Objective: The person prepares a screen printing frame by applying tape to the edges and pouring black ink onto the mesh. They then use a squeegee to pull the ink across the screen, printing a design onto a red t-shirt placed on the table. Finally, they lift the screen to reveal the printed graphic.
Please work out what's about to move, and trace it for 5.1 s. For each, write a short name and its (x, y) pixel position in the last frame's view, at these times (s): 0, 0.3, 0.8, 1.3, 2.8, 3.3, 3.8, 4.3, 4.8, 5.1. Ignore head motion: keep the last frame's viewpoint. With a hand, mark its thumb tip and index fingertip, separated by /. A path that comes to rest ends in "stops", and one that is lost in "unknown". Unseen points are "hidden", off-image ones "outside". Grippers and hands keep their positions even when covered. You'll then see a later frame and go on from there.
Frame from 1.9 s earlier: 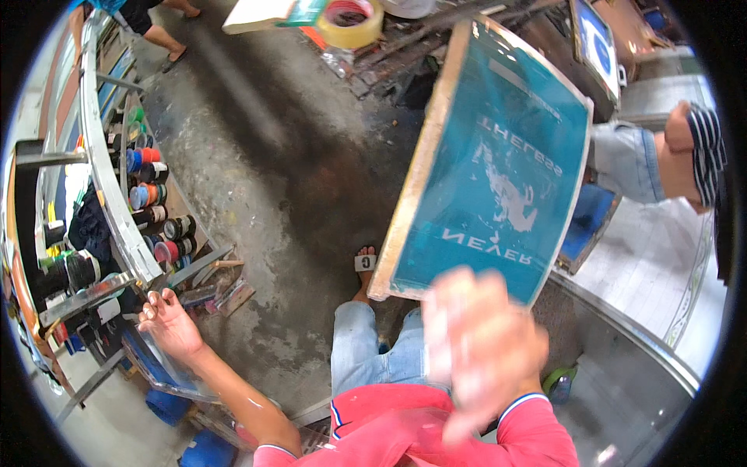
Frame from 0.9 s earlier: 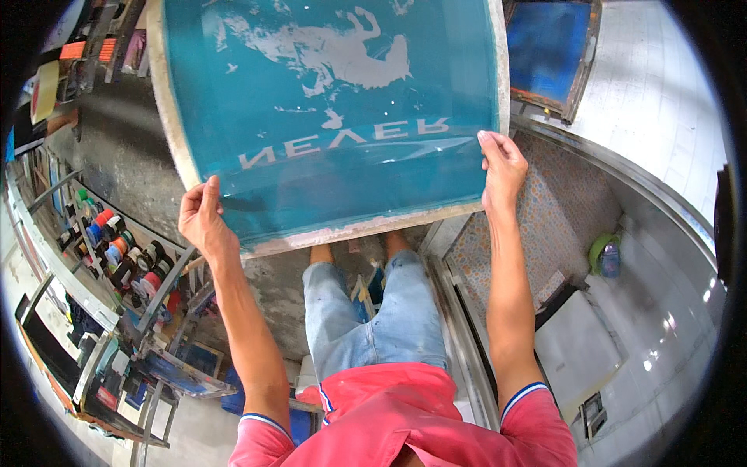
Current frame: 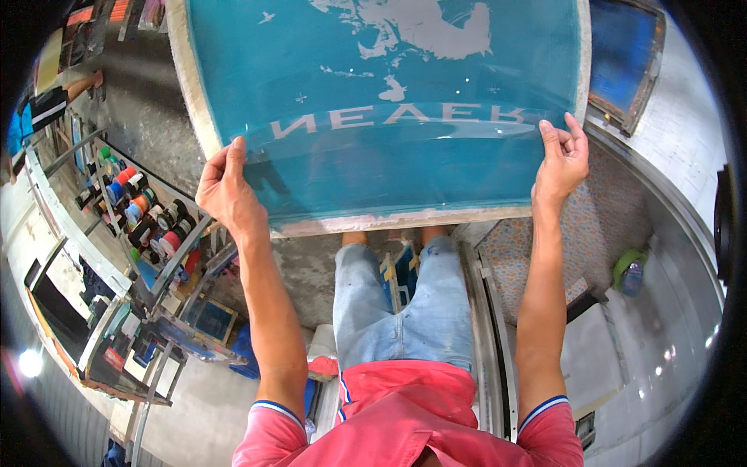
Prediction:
clear tape strip: (391, 131) (388, 133) (391, 127) (393, 131) (394, 125) (405, 114) stops
left hand: (236, 139)/(235, 144) (241, 139)/(239, 143) (243, 138)/(241, 141) (242, 137)/(240, 142) (257, 143)/(224, 150) (441, 199)/(404, 117) (379, 179)/(332, 112) (381, 183)/(332, 110) (384, 189)/(337, 111) (382, 190)/(336, 112)
right hand: (544, 122)/(566, 115) (544, 122)/(565, 114) (547, 124)/(565, 116) (545, 122)/(563, 116) (543, 121)/(572, 118) (448, 163)/(467, 123) (473, 154)/(519, 122) (386, 168)/(422, 125) (448, 159)/(467, 128) (429, 163)/(449, 135)

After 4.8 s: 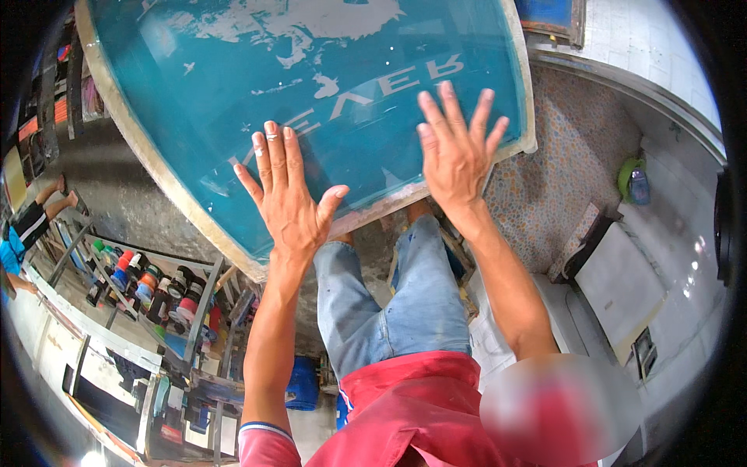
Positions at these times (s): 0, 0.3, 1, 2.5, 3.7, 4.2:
right hand: (407, 135)/(414, 99) (390, 146)/(399, 112) (412, 111)/(430, 86) (369, 124)/(397, 82) (258, 214)/(234, 183) (235, 242)/(212, 198)

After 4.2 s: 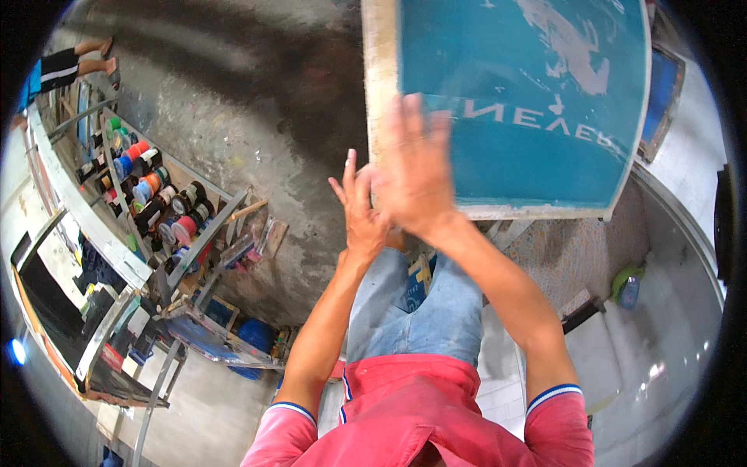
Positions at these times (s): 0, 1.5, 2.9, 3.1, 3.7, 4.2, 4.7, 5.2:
teal screen printing frame: (531, 47) (531, 47) (531, 47) (544, 21) hidden (668, 102) (614, 105) (586, 37)
clear tape strip: (531, 119) (531, 119) (531, 119) (528, 125) (648, 283) hidden hidden hidden
left hand: (402, 198)/(375, 163) (437, 296)/(432, 261) (302, 249)/(324, 228) (303, 130)/(329, 131) (495, 125)/(496, 145) (519, 223)/(529, 231) (342, 170)/(368, 166) (346, 118)/(365, 127)
right hand: (375, 179)/(393, 120) (520, 255)/(513, 264) (618, 196)/(600, 189) (604, 168)/(587, 164) (645, 426)/(643, 380) (624, 214)/(601, 187) (647, 182)/(642, 183) (640, 119)/(635, 128)

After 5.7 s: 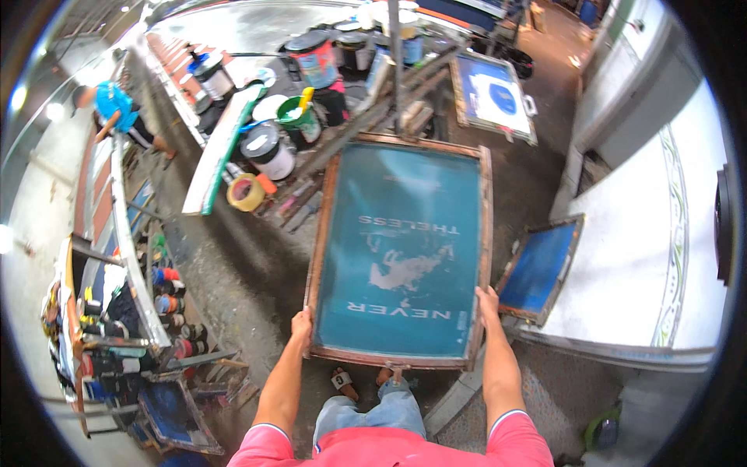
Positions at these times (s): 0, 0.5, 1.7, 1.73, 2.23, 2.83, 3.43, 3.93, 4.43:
left hand: (310, 301)/(316, 315) (307, 316)/(287, 310) (251, 360)/(253, 354) (251, 359)/(254, 354) (226, 336)/(229, 334) (225, 314)/(227, 312) (228, 319)/(230, 318) (232, 378)/(235, 377) (237, 369)/(238, 364)
right hand: (481, 289)/(491, 286) (470, 341)/(483, 335) (323, 324)/(330, 329) (322, 323)/(328, 329) (259, 304)/(266, 306) (301, 297)/(308, 303) (320, 286)/(327, 291) (280, 299)/(286, 304) (321, 368)/(326, 373)

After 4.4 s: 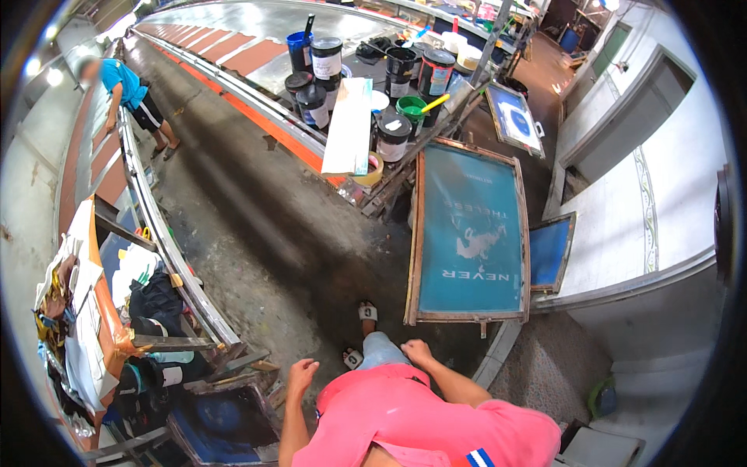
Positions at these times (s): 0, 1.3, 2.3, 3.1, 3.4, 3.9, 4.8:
black ink cup: (399, 70) (395, 65) (363, 6) (460, 263) (494, 268) (495, 271) (448, 294)
black ink spatula: (373, 50) (373, 50) hidden (406, 311) (476, 307) (507, 284) (484, 300)
left hand: (319, 362)/(313, 358) (405, 85)/(382, 71) (362, 21)/(352, 8) (444, 267)/(427, 246) (476, 277)/(466, 256) (478, 289)/(475, 252) (444, 316)/(419, 291)
right hand: (401, 344)/(404, 349) (397, 310)/(397, 315) (390, 313)/(395, 325) (476, 307)/(451, 320) (506, 305)/(503, 314) (549, 288)/(540, 279) (530, 309)/(521, 314)

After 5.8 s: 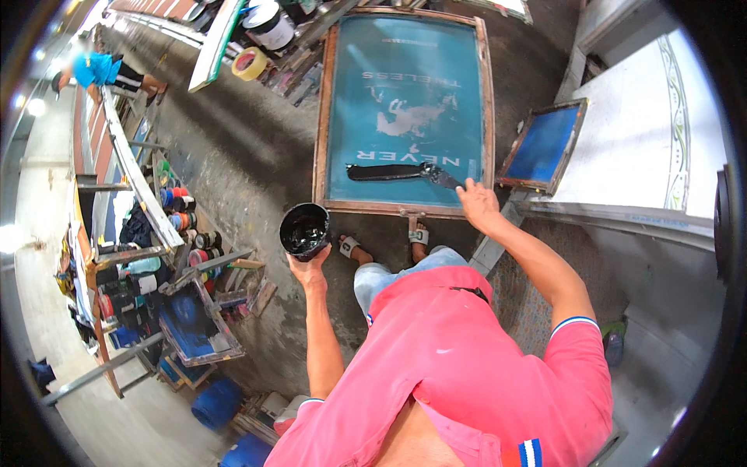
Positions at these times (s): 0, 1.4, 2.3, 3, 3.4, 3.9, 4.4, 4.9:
black ink cup: (305, 231) (237, 190) (193, 20) outside outside outside outside hidden
black ink spatula: (447, 180) (268, 205) (200, 23) outside hidden hidden hidden hidden
wooden squeegee with green blade: (217, 41) (217, 41) (217, 41) (217, 41) (227, 28) (238, 40) (199, 76) (313, 153)
left hand: (329, 247)/(299, 233) (254, 209)/(223, 181) (202, 36)/(188, 18) outside outside (227, 41)/(244, 47) (199, 98)/(211, 91) (302, 172)/(304, 167)
right hand: (467, 200)/(464, 192) (279, 205)/(275, 201) (207, 25)/(215, 18) outside outside (335, 174)/(337, 172) (437, 251)/(431, 250) (488, 199)/(500, 204)

